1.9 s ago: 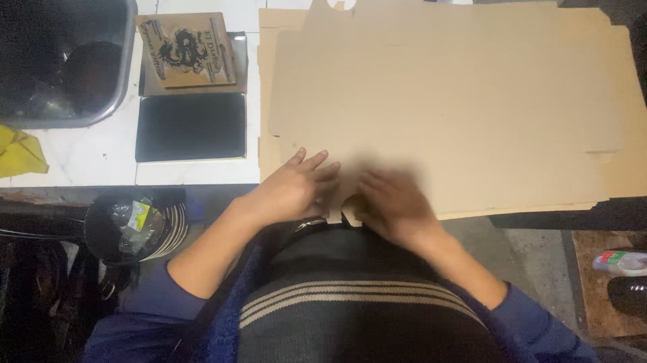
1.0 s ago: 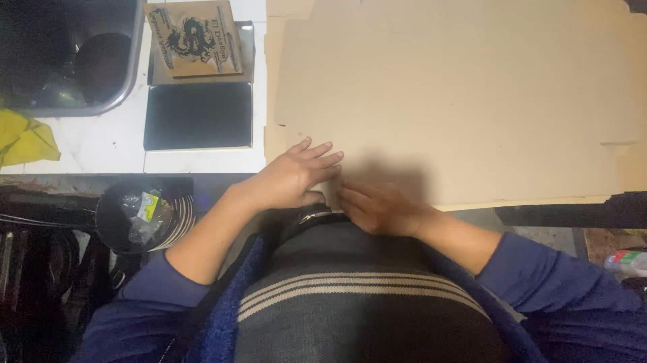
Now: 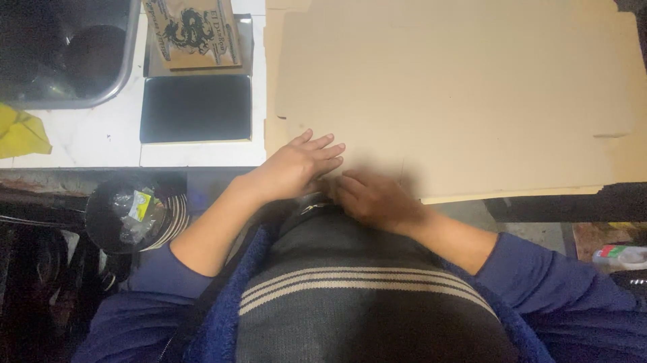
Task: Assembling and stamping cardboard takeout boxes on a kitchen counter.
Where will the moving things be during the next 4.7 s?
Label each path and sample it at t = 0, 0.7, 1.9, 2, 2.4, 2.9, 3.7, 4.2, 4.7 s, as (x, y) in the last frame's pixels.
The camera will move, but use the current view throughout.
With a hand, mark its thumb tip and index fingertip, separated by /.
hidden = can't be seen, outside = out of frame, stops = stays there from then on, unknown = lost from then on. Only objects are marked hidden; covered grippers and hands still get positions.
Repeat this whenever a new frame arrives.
brown die-cut cardboard takeout box blank: (445, 89) (469, 92) outside outside outside (505, 194) (449, 112) (430, 126) (433, 112)
left hand: (313, 187)/(338, 162) (370, 152)/(377, 147) outside outside outside (339, 44)/(347, 61) (221, 41)/(290, 41) (263, 132)/(238, 90) (345, 117)/(354, 81)
right hand: (341, 199)/(338, 189) (394, 184)/(422, 137) outside outside outside outside (384, 208)/(384, 180) (558, 188)/(590, 180) (560, 215)/(595, 215)

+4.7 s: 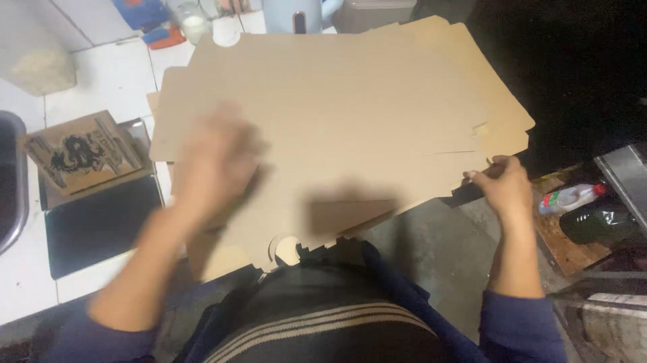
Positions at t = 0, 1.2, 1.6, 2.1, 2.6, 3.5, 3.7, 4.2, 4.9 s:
brown die-cut cardboard takeout box blank: (329, 131) (294, 164) (252, 177) (228, 160) (225, 161) (242, 165) (244, 165) (239, 158) (245, 157)
left hand: (251, 161)/(246, 130) (221, 242)/(231, 216) (147, 242)/(148, 234) (217, 210)/(204, 199) (221, 213)/(210, 217) (207, 234)/(200, 229) (209, 237)/(204, 229) (234, 211)/(224, 209) (249, 205)/(251, 204)
right hand: (467, 177)/(493, 167) (419, 210)/(433, 187) (399, 169)/(395, 155) (275, 188)/(283, 182) (274, 194)/(282, 197) (386, 195)/(373, 181) (388, 203)/(373, 189) (298, 179)/(304, 175) (363, 179)/(348, 164)

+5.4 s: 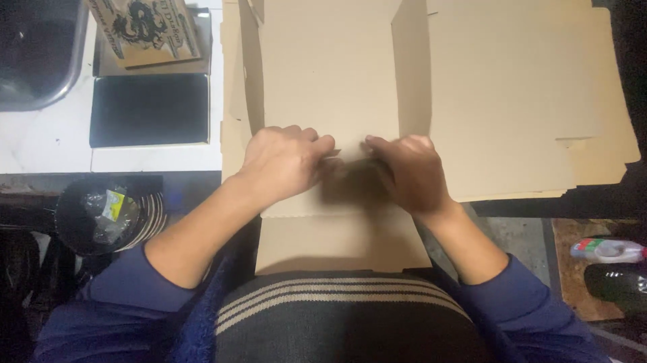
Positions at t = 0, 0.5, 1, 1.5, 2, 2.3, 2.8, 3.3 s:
brown die-cut cardboard takeout box blank: (329, 96) (324, 89) (325, 102) (326, 105) (333, 97) (331, 112) (340, 124) (382, 138)
left hand: (326, 156)/(319, 154) (333, 157)/(320, 157) (330, 131)/(332, 145) outside (230, 9)/(229, 12) (204, 94)/(207, 79) (194, 64)/(190, 57) (201, 151)/(198, 144)
right hand: (376, 162)/(369, 141) (409, 200)/(399, 189) (397, 158)/(420, 130) (412, 196)/(424, 181) (431, 199)/(446, 188) (439, 194)/(449, 189) (537, 125)/(563, 102) (578, 185)/(585, 162)

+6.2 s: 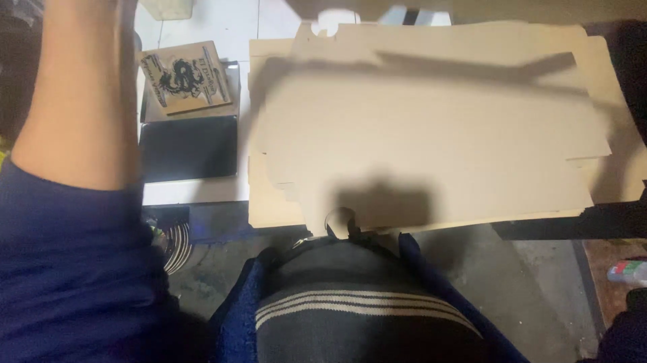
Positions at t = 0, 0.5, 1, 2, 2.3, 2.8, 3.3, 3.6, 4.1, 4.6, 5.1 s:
brown die-cut cardboard takeout box blank: (425, 10) (424, 127) (413, 130) (415, 125) (414, 121) (427, 127) (409, 125) (395, 140) (408, 152) (366, 169) (357, 164)
right hand: (414, 239)/(417, 223) (521, 216)/(535, 198) unknown

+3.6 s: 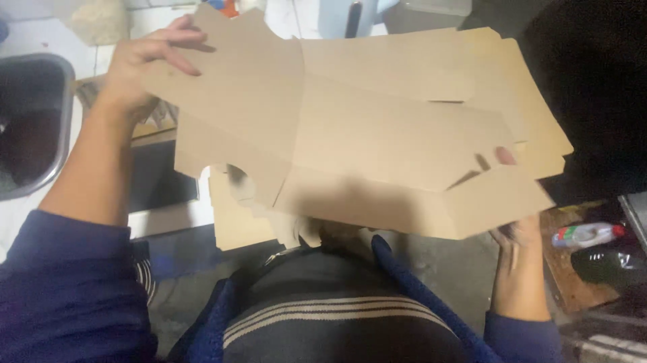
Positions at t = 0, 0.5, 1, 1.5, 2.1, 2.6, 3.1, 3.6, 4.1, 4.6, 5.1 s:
brown die-cut cardboard takeout box blank: (359, 136) (371, 147) (333, 168) (325, 164) (322, 135) (331, 126) (327, 133) (330, 127) (334, 153) (317, 138) (381, 124)
left hand: (192, 82)/(193, 74) (319, 240)/(332, 184) (181, 192)/(190, 182) (202, 204)/(203, 195) (264, 217)/(278, 206) (275, 209)/(264, 186) (292, 229)/(292, 213) (304, 238)/(307, 230) (310, 257)/(303, 252) (321, 248)/(314, 242) (342, 251)/(347, 241)
right hand: (498, 183)/(501, 157) (389, 239)/(397, 191) (490, 185)/(564, 135) (419, 192)/(444, 177) (404, 227)/(402, 196) (416, 208)/(420, 188) (381, 227)/(381, 216) (351, 244)/(337, 229) (350, 255)/(332, 244) (481, 201)/(487, 178) (485, 220)/(454, 207)

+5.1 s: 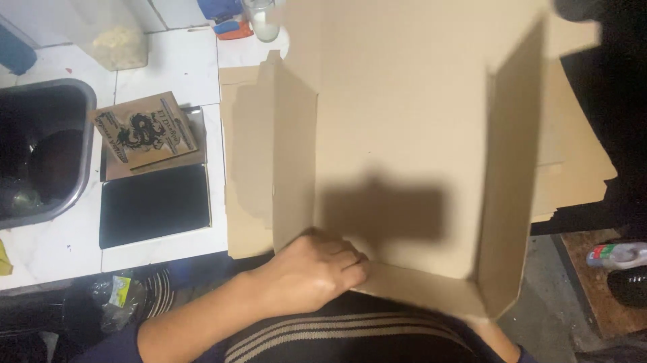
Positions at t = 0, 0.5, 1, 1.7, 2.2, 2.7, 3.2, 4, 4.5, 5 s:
brown die-cut cardboard takeout box blank: (399, 146) (555, 162) (498, 194) (364, 223) (369, 233) (385, 236) (379, 234) (367, 234) (349, 224) (348, 226)
left hand: (356, 283)/(362, 272) (432, 311)/(466, 311) (368, 295)/(381, 271) (306, 354)/(287, 292) (312, 357)/(296, 296) outside/(295, 299) outside/(288, 301) outside/(294, 297) (292, 328)/(281, 281) (307, 340)/(281, 292)
right hand: (508, 248)/(474, 230) (518, 244)/(484, 227) (518, 273)/(484, 252) (443, 299)/(446, 272) (445, 306)/(445, 285) (454, 339)/(454, 296) (458, 331)/(456, 288) (446, 309)/(442, 292) (418, 281)/(418, 273) (227, 111)/(233, 95)

